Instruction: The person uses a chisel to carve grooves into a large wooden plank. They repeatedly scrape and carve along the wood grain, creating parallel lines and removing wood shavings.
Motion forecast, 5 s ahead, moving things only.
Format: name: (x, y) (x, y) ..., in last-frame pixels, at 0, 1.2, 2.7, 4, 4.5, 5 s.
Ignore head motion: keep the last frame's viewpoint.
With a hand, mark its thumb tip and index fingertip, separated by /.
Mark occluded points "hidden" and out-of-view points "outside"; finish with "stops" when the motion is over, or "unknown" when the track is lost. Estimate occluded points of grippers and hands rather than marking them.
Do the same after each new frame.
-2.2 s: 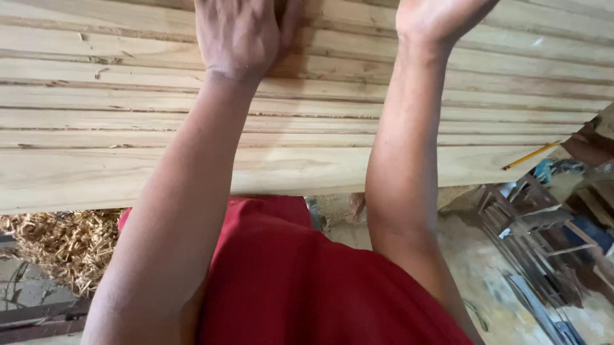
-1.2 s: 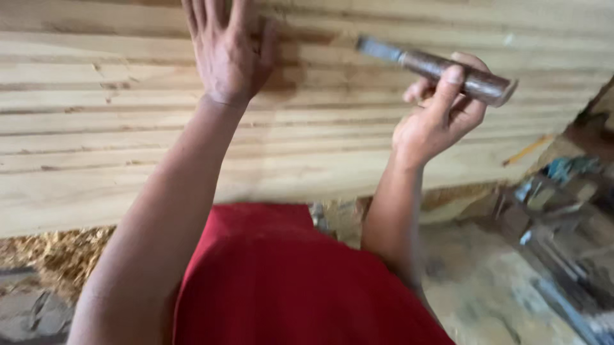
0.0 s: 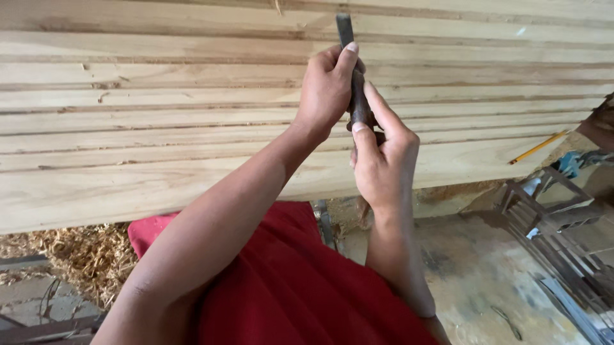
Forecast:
wood chisel with dark brown handle: (356, 81) (343, 76) (352, 80) (344, 195) (367, 241) (382, 220)
left hand: (353, 45)/(360, 71) (344, 38)/(349, 67) (349, 41)/(354, 69) (300, 143)/(299, 151) (310, 205)/(307, 212) (335, 236)/(344, 232)
right hand: (360, 123)/(365, 82) (346, 121)/(352, 81) (354, 121)/(363, 84) (361, 222)/(367, 211) (402, 272)/(398, 261) (420, 206)/(400, 205)

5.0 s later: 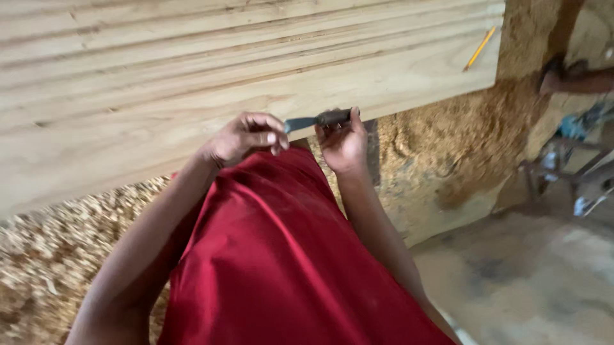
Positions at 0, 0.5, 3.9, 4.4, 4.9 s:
wood chisel with dark brown handle: (321, 120) (332, 51) hidden hidden hidden
left hand: (274, 135)/(282, 130) (205, 101)/(201, 88) (227, 72)/(203, 40) (227, 72)/(202, 38) (226, 74)/(203, 46)
right hand: (358, 107)/(340, 111) (332, 24)/(334, 36) unknown

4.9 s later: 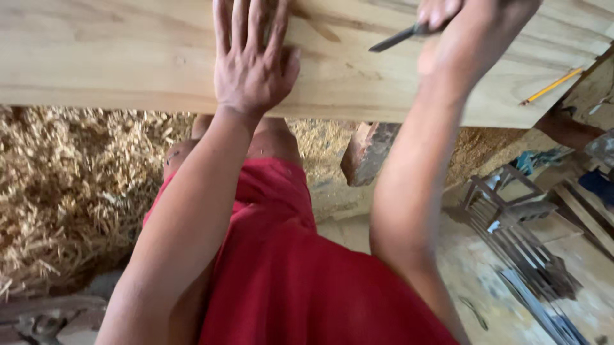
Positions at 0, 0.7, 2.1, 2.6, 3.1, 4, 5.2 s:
wood chisel with dark brown handle: hidden (371, 133) (350, 120) (345, 121) (341, 123) (348, 123) (340, 127)
left hand: (295, 51)/outside (348, 102)/(354, 110) (339, 90)/(343, 101) (339, 92)/(340, 105) (338, 94)/(338, 106) (341, 95)/(340, 110) (335, 98)/(335, 110)

